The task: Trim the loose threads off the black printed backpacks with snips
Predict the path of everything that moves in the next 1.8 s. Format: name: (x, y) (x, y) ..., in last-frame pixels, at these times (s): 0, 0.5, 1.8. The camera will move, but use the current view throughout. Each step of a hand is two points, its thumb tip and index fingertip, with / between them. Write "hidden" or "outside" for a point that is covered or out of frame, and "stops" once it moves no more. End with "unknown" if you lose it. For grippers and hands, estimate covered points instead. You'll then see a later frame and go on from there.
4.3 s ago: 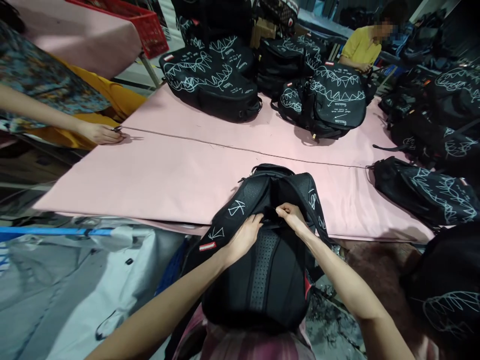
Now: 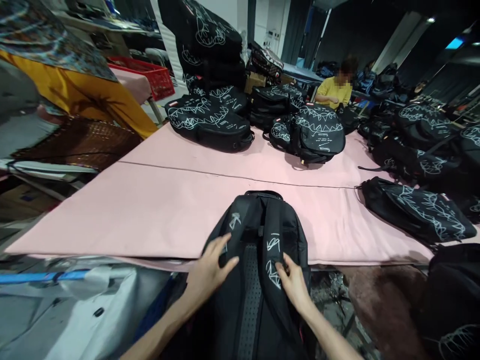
black backpack with white print: (253, 280) (252, 270) hidden
left hand: (233, 255)/(230, 235) (239, 273)/(237, 251) unknown

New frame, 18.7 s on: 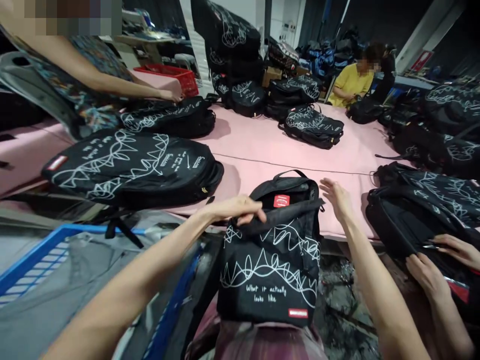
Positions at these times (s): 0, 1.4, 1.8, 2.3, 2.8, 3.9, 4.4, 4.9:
black backpack with white print: (271, 255) (273, 248) (271, 249) (270, 250) (269, 252) (260, 253) (262, 255) (267, 253)
small thread snips: hidden (317, 204) (331, 209) (284, 213) (284, 215) (262, 235) (266, 234) (251, 210)
left hand: (260, 205)/(259, 220) (275, 238)/(277, 239) unknown
right hand: (329, 187)/(319, 185) (315, 204)/(316, 202) (325, 209)/(322, 209) (282, 216)/(280, 213) (282, 216)/(280, 213) (264, 230)/(265, 233) (269, 232)/(264, 232) (249, 213)/(254, 212)

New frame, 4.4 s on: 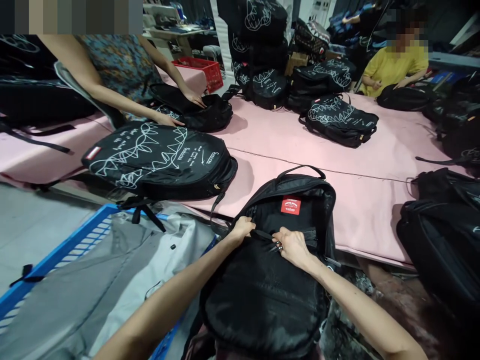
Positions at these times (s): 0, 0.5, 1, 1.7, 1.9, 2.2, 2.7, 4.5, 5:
black backpack with white print: (270, 265) (275, 262) (274, 258) (271, 256) (272, 254) (272, 253) (271, 252) (283, 261) (285, 250)
small thread snips: (276, 243) (262, 212) (270, 203) (275, 202) (273, 203) (271, 208) (263, 208) (294, 227) (301, 235)
left hand: (258, 227)/(256, 227) (258, 219)/(257, 225) (256, 208)/(256, 207) (257, 206)/(258, 210) (254, 205)/(257, 206) (248, 207)/(252, 208) (247, 207)/(251, 208) unknown
right hand: (279, 241)/(273, 240) (261, 215)/(265, 214) (265, 211)/(266, 213) (268, 204)/(268, 207) (267, 205)/(269, 203) (266, 209)/(268, 207) (260, 207)/(262, 207) (290, 226)/(289, 228) (300, 234)/(291, 221)

